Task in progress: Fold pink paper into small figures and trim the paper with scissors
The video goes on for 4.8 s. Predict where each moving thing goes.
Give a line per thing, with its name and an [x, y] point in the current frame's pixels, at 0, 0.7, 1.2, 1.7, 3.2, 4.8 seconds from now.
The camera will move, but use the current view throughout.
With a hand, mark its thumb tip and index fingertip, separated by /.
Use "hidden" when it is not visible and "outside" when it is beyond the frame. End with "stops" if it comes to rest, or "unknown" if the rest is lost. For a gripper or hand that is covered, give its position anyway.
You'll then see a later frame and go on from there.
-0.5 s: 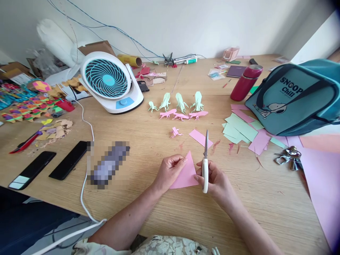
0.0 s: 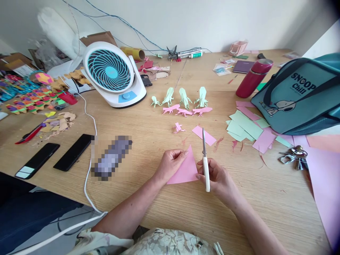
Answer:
folded pink paper triangle: [186, 170] [191, 166] [189, 158] [195, 160] [183, 151] [189, 152]
white-handled scissors: [205, 159] [213, 156] [225, 151] [223, 152] [242, 150] [251, 155]
left hand: [190, 151]/[179, 163] [191, 157]/[188, 156] [192, 160]/[194, 153] [195, 166]/[200, 157] [185, 151]/[187, 147] [189, 156]/[194, 149]
right hand: [194, 177]/[198, 166] [200, 170]/[203, 162] [209, 163]/[210, 155] [207, 163]/[209, 157] [240, 154]/[245, 155] unknown

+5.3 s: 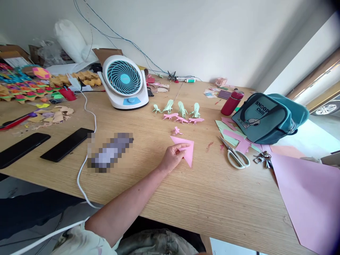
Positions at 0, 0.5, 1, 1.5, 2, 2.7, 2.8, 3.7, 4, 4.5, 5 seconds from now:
folded pink paper triangle: [186, 149] [191, 148] [196, 147] [199, 150] [196, 149] [192, 146] [192, 146] [192, 161] [193, 160] [192, 156] [192, 156]

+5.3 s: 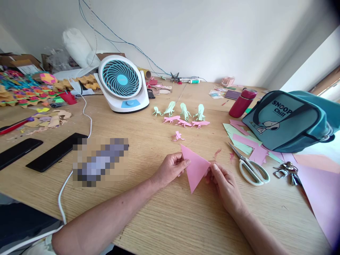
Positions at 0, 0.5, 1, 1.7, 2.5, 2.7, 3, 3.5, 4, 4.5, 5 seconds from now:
folded pink paper triangle: [195, 168] [195, 170] [192, 167] [187, 166] [191, 165] [192, 167] [193, 170] [195, 169] [193, 173] [186, 165] [176, 157]
white-handled scissors: [247, 164] [247, 164] [247, 164] [247, 164] [242, 160] [226, 154] [221, 159] [223, 158] [222, 160] [212, 165] [208, 173]
left hand: [193, 161]/[189, 167] [197, 167]/[195, 170] [195, 166]/[195, 170] [196, 167]/[196, 170] [188, 157]/[203, 158] [190, 159]/[204, 160] [193, 162]/[207, 163] [193, 159]/[190, 162] [195, 167]/[200, 166] [191, 163]/[196, 159] [180, 155]/[188, 152]
right hand: [210, 165]/[206, 177] [201, 171]/[205, 182] [197, 176]/[204, 182] [203, 171]/[204, 176] [242, 162]/[248, 169] [227, 161]/[226, 161] [206, 171]/[210, 166] [206, 167]/[211, 164] [204, 168]/[210, 164] [210, 171]/[209, 180] [209, 186]/[209, 191]

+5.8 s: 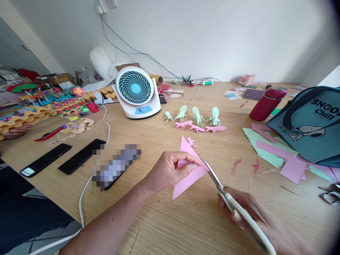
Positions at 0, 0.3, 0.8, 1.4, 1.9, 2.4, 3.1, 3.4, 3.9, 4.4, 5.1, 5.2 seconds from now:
folded pink paper triangle: [187, 171] [187, 171] [187, 171] [187, 170] [192, 175] [192, 174] [196, 181] [198, 178] [199, 183] [202, 186] [203, 191] [203, 191]
left hand: [195, 167]/[204, 168] [197, 167]/[204, 168] [196, 166]/[204, 168] [194, 165]/[202, 167] [199, 173]/[207, 175] [200, 173]/[207, 175] [206, 179]/[213, 182] [204, 171]/[208, 174] [199, 164]/[201, 165] [201, 168]/[204, 169] [203, 170]/[206, 172] [203, 170]/[206, 172]
right hand: [227, 213]/[228, 219] [225, 212]/[227, 218] [223, 212]/[229, 220] [223, 209]/[229, 220] [221, 207]/[226, 218] [221, 207]/[226, 218] [219, 206]/[225, 216] [221, 204]/[227, 216] [218, 205]/[229, 216] [220, 205]/[229, 217] [224, 201]/[233, 216] [224, 201]/[233, 217]

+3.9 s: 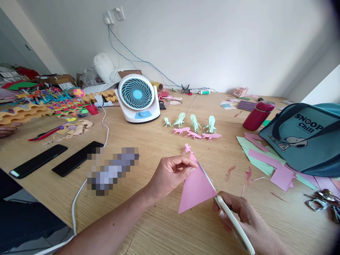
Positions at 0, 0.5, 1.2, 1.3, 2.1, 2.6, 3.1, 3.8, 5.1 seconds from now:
folded pink paper triangle: [195, 187] [197, 190] [199, 195] [199, 195] [200, 188] [201, 182] [203, 178] [206, 179] [210, 188]
white-handled scissors: [219, 200] [220, 200] [222, 196] [222, 196] [245, 178] [250, 179] [253, 181] stops
left hand: [195, 169]/[198, 170] [198, 172]/[200, 174] [199, 175]/[202, 177] [199, 175]/[202, 177] [199, 176]/[200, 173] [199, 178]/[199, 166] [201, 177]/[191, 153] [199, 176]/[193, 174] [197, 181]/[202, 186]
right hand: [213, 209]/[223, 221] [214, 209]/[223, 222] [218, 205]/[226, 221] [218, 205]/[226, 222] [242, 182]/[249, 185] [251, 184]/[257, 182] [207, 194]/[205, 196] [220, 190]/[219, 192] [234, 197]/[226, 188]

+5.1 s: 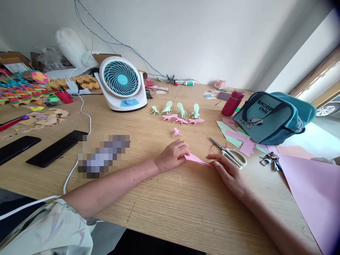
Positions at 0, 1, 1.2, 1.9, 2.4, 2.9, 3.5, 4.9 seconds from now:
folded pink paper triangle: [195, 159] [192, 165] [192, 169] [193, 168] [194, 169] [195, 170] stops
left hand: [185, 155]/[189, 159] [190, 165]/[191, 165] [193, 177]/[194, 167] [194, 171]/[193, 174] [191, 166]/[191, 172] [191, 169]/[191, 174] [191, 166]/[190, 171] [187, 162]/[186, 167]
right hand: [213, 162]/[208, 158] [204, 166]/[199, 165] [203, 166]/[199, 167] [203, 173]/[204, 178] [210, 169]/[210, 175] [207, 170]/[208, 176] [208, 168]/[209, 175] [213, 186]/[206, 175]

